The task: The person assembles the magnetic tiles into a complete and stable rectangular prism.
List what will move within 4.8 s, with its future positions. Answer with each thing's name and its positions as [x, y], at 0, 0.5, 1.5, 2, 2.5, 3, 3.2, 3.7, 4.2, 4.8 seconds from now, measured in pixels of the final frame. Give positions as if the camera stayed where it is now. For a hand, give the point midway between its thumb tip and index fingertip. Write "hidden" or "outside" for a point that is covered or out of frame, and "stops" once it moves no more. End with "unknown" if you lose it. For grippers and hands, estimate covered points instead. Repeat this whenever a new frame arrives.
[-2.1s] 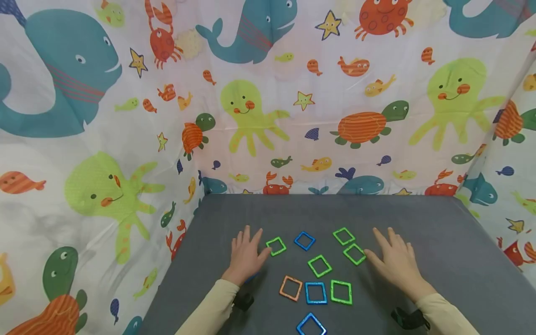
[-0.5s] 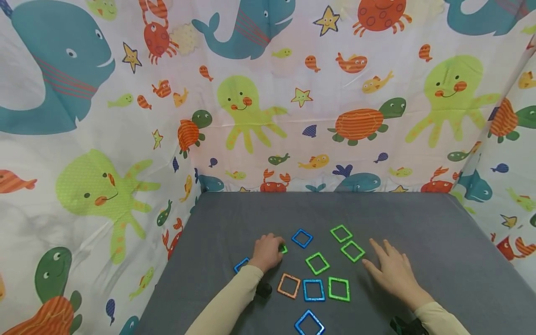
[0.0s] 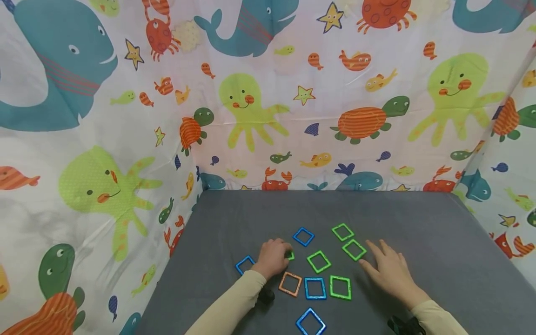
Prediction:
green square magnetic tile: [319, 262] [319, 262] [319, 262] [319, 261] [317, 261] [314, 259] [311, 257] stops
right hand: [363, 250] [359, 252] [336, 254] [315, 260] [314, 261] [311, 260] stops

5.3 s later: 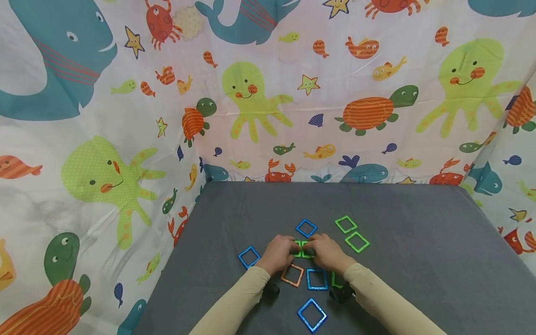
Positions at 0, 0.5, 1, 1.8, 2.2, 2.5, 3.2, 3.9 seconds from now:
blue square magnetic tile: [250, 257] [250, 257] [250, 257] [251, 257] [251, 256] [253, 254] [271, 244] [277, 241]
left hand: [297, 251] [296, 249] [272, 247] [258, 255] [258, 255] [259, 252] [276, 242] [283, 242]

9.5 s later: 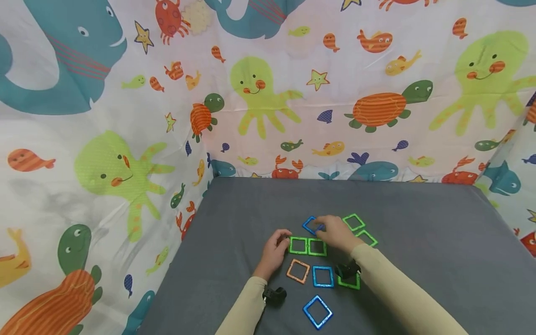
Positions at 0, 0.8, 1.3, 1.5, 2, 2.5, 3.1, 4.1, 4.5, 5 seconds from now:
blue square magnetic tile: [313, 225] [313, 225] [313, 225] [313, 224] [317, 219] [314, 219] [302, 226] [298, 231] stops
right hand: [316, 227] [311, 227] [311, 229] [312, 227] [319, 216] [317, 214] [306, 219] [302, 225] stops

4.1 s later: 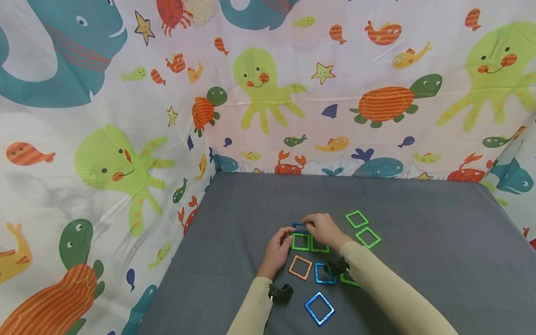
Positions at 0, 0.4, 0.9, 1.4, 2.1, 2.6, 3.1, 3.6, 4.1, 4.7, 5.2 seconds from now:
green square magnetic tile: [368, 237] [368, 237] [368, 237] [368, 237] [368, 237] [368, 237] [368, 237] [367, 237] [368, 236] [352, 230] [318, 226]
right hand: [305, 221] [304, 222] [304, 221] [326, 217] [366, 238] [364, 240] [365, 242] [364, 241] [365, 238] [351, 232] [319, 229]

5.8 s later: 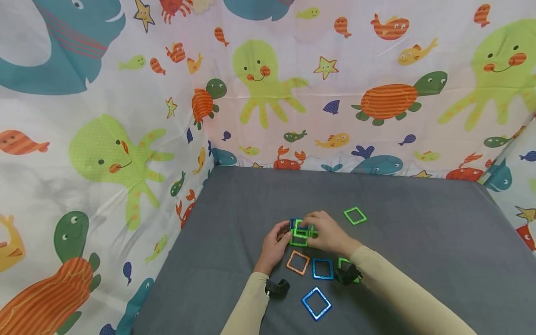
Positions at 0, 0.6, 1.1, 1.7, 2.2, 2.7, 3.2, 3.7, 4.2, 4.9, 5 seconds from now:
right hand: [305, 232] [304, 233] [303, 233] [303, 232] [303, 234] [303, 234] [306, 226] [307, 225] [326, 231] [347, 272] [347, 274]

